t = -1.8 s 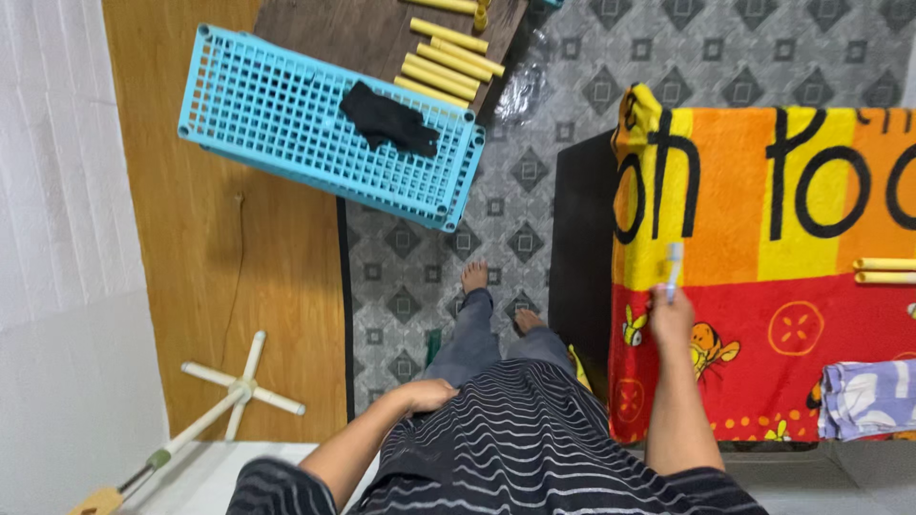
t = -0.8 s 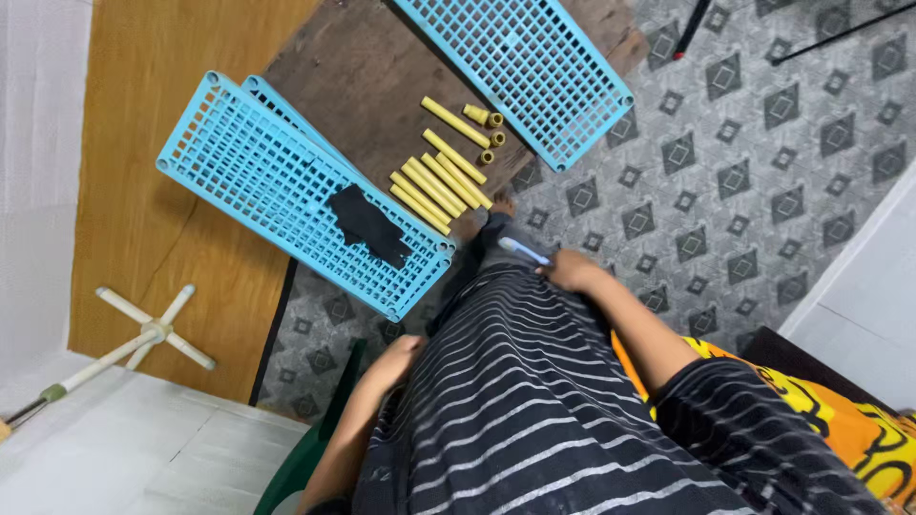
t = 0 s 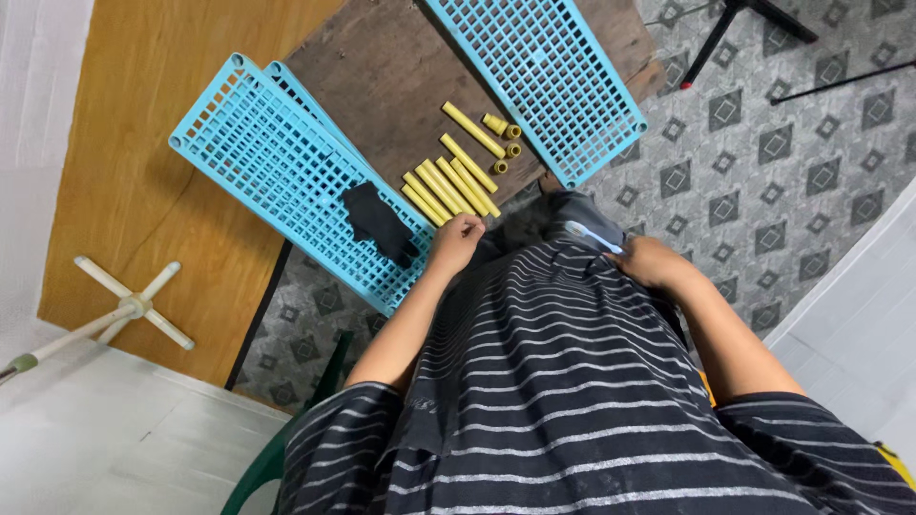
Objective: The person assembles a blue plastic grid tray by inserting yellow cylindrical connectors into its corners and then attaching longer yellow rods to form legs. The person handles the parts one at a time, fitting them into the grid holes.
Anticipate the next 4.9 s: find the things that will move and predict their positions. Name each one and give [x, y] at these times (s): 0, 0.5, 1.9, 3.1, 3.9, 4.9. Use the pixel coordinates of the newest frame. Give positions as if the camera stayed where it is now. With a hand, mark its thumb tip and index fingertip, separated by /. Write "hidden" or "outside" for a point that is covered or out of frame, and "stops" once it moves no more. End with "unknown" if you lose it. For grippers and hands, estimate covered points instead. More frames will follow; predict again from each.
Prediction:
light blue toothbrush: [595, 239] [641, 274] [667, 321] [622, 311] [633, 304] [599, 327]
short yellow connector: [512, 150] [512, 150] [603, 309] [573, 290] [574, 275] [553, 305]
left hand: [483, 227]/[479, 223] [514, 170]/[497, 151] [602, 312]/[596, 295] [556, 297]/[570, 272] [556, 285]/[559, 258] [527, 315]/[536, 292]
right hand: [605, 257]/[629, 262] [655, 293]/[662, 303] [700, 335]/[702, 325] [652, 318]/[632, 309] [673, 309]/[663, 292] [628, 333]/[616, 339]

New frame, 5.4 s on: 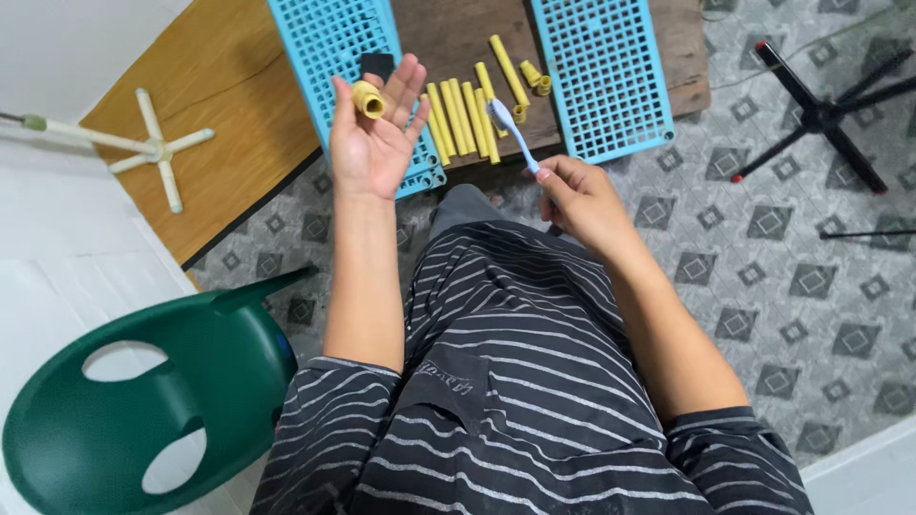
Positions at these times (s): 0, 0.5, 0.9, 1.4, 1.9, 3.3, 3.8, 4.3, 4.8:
light blue toothbrush: [520, 140] [395, 165] [386, 163] [362, 151] [380, 163] [416, 150] [406, 166] [439, 160] [651, 227]
short yellow connector: [368, 100] [360, 118] [379, 132] [343, 130] [286, 148] [368, 155] [370, 145] [376, 168] [448, 200]
left hand: [332, 79]/[371, 84] [319, 99]/[359, 96] [352, 105]/[376, 101] [315, 111]/[320, 101] [241, 140]/[285, 127] [337, 152]/[357, 109] [338, 150]/[342, 88] [341, 150]/[375, 141] [444, 181]/[451, 180]
right hand: [540, 168]/[528, 179] [466, 183]/[465, 167] [449, 184]/[441, 163] [439, 165]/[428, 143] [456, 181]/[459, 163] [481, 173]/[484, 166] [474, 195]/[478, 182] [504, 183]/[508, 171] [655, 260]/[656, 259]

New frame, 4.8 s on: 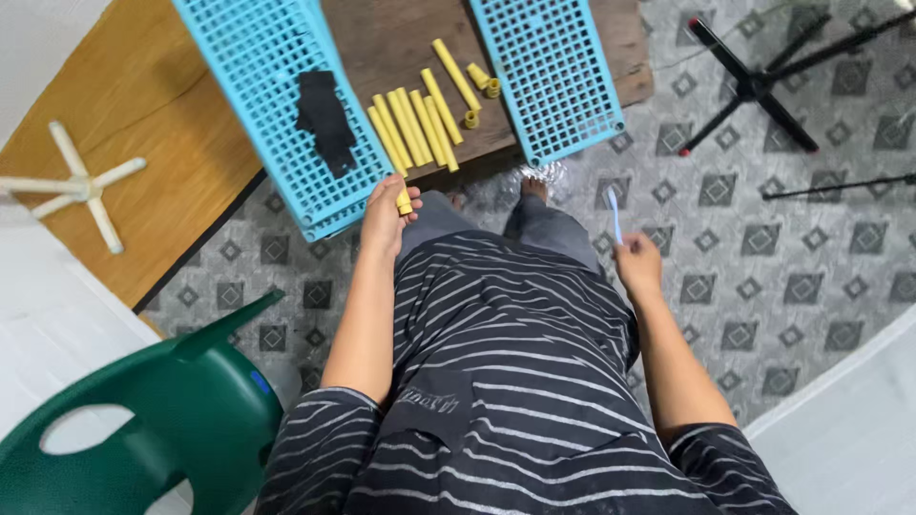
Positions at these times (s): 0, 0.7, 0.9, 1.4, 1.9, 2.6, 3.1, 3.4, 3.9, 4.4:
light blue toothbrush: [615, 219] [626, 235] [636, 239] [659, 88] outside [618, 70] stops
short yellow connector: [404, 200] [414, 154] [416, 142] [422, 115] stops
left hand: [397, 179]/[404, 176] [426, 139]/[414, 128] [424, 135]/[415, 128] [439, 142]/[425, 112] [435, 253]/[424, 234] [497, 176]/[493, 177] [355, 182]/[419, 160] [463, 251]/[457, 233] [474, 286]/[486, 283] [445, 289]/[442, 260]
right hand: [617, 241]/[619, 240] [616, 296]/[615, 297] [622, 305]/[623, 305] [638, 190]/[641, 187] [603, 104]/[609, 91] [590, 245]/[599, 253] [588, 255]/[616, 264] [579, 279]/[591, 279] [558, 295]/[563, 289] [522, 310]/[535, 297]

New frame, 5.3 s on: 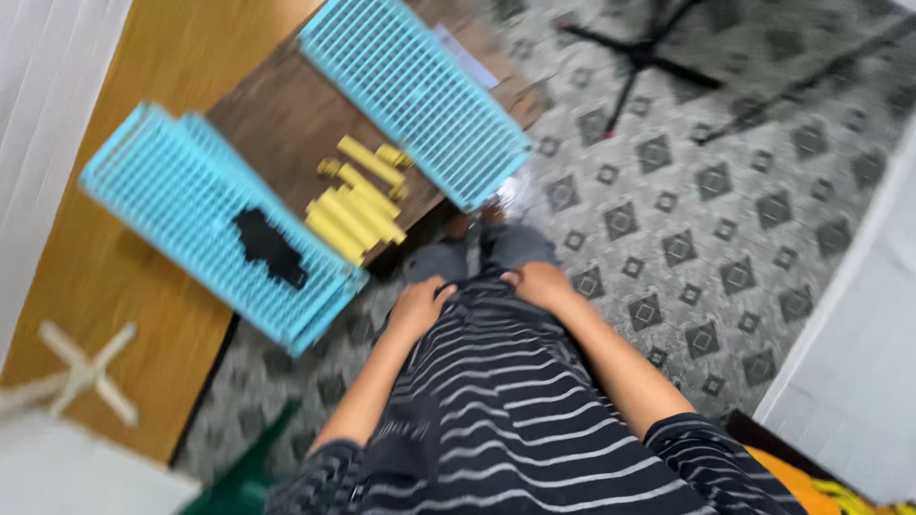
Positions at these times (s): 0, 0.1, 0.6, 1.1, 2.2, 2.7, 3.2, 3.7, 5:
short yellow connector: [402, 160] [402, 160] [402, 160] [402, 160] [402, 160] [407, 188] [387, 182] [392, 160] [510, 113]
blue plastic grid tray: [417, 96] [417, 96] [417, 96] [417, 96] [445, 154] [431, 143] [431, 159] [446, 170] [446, 170]
left hand: [453, 289]/[440, 292] [452, 291]/[445, 290] [444, 290]/[434, 288] [438, 289]/[431, 282] [420, 226]/[410, 208] [423, 203]/[410, 188] [405, 199]/[388, 187] [414, 180]/[391, 162] [429, 225]/[414, 213]
right hand: [503, 277]/[515, 280] [509, 282]/[523, 280] [535, 277]/[552, 279] [524, 284]/[537, 283] [528, 214]/[520, 230] [521, 216]/[514, 225] [500, 233]/[494, 245] [452, 190]/[441, 211] [513, 121]/[521, 115]

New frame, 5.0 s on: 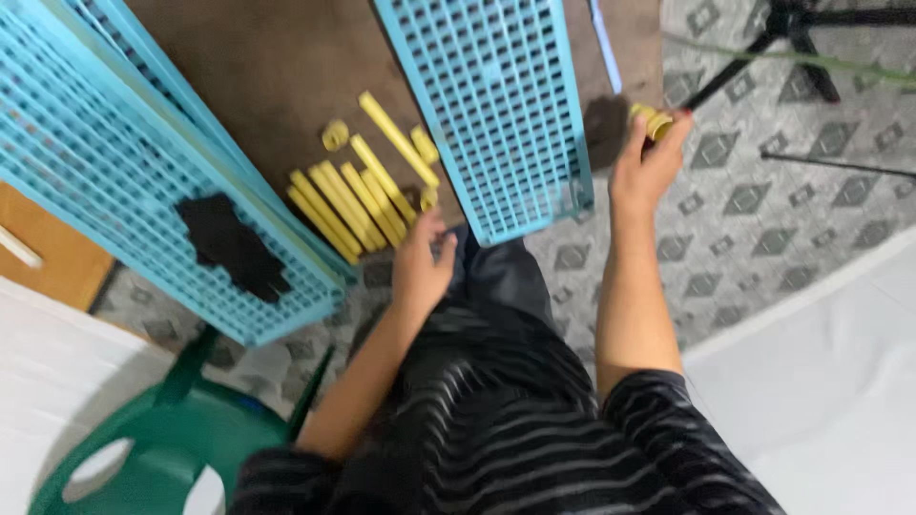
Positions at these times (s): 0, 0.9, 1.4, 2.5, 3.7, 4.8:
short yellow connector: [335, 136] [335, 136] [335, 136] [335, 136] [335, 136] [276, 112]
short yellow connector: [651, 122] [472, 271] [478, 276] [474, 197] [508, 220] [487, 216]
short yellow connector: [428, 197] [417, 210] [416, 203] [353, 135] [301, 132] [288, 160]
left hand: [452, 237]/[436, 207] [414, 218]/[412, 202] [417, 212]/[400, 205] [367, 153]/[333, 118] [299, 145]/[285, 120] [292, 117]/[266, 87]
right hand: [642, 118]/[661, 113] [482, 275]/[483, 264] [492, 269]/[490, 268] [490, 198]/[488, 192] [522, 220]/[520, 218] [501, 215]/[499, 212]

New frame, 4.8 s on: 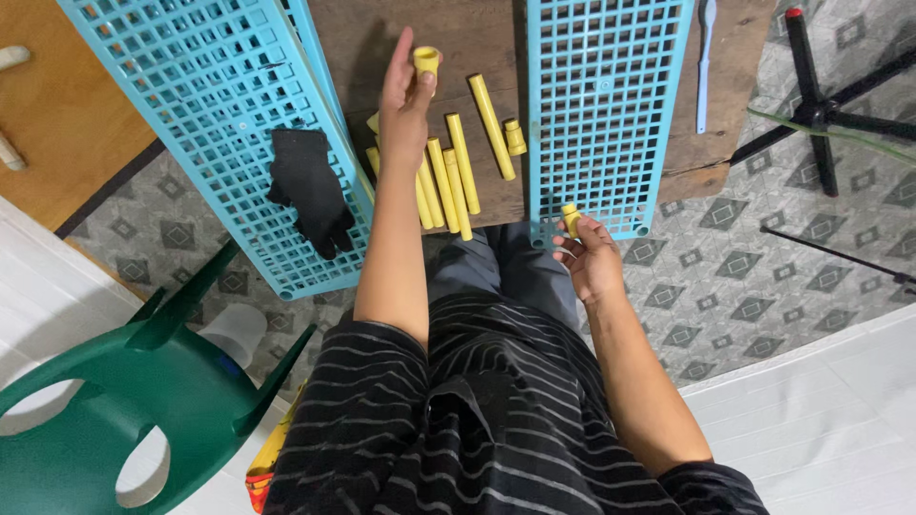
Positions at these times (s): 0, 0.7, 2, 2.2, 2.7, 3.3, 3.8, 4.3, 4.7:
light blue toothbrush: [704, 64] [704, 64] [704, 64] [704, 64] [704, 64] [704, 64] [683, 42] [716, 314] [818, 291]
short yellow connector: [425, 63] [430, 68] [416, 85] stops
short yellow connector: [571, 219] [565, 218] [566, 219] [570, 218] [574, 221] [514, 136] [531, 120] stops
short yellow connector: [514, 137] [514, 137] [480, 82] [467, 52] [465, 42] [489, 93] [473, 104] [448, 111] [450, 132]
left hand: [432, 73]/[412, 33] [437, 74]/[420, 55] [467, 79]/[476, 62] [456, 48]/[464, 15] [473, 49]/[462, 46] [508, 95]/[494, 92] [482, 117]/[470, 118] [457, 118]/[442, 133] [454, 142]/[440, 151]
right hand: [584, 221]/[578, 218] [577, 220]/[569, 217] [577, 221]/[570, 219] [580, 221]/[574, 219] [583, 224]/[577, 220] [535, 155]/[550, 136] [704, 97]/[722, 83] [729, 321]/[732, 321] [740, 312]/[771, 313]

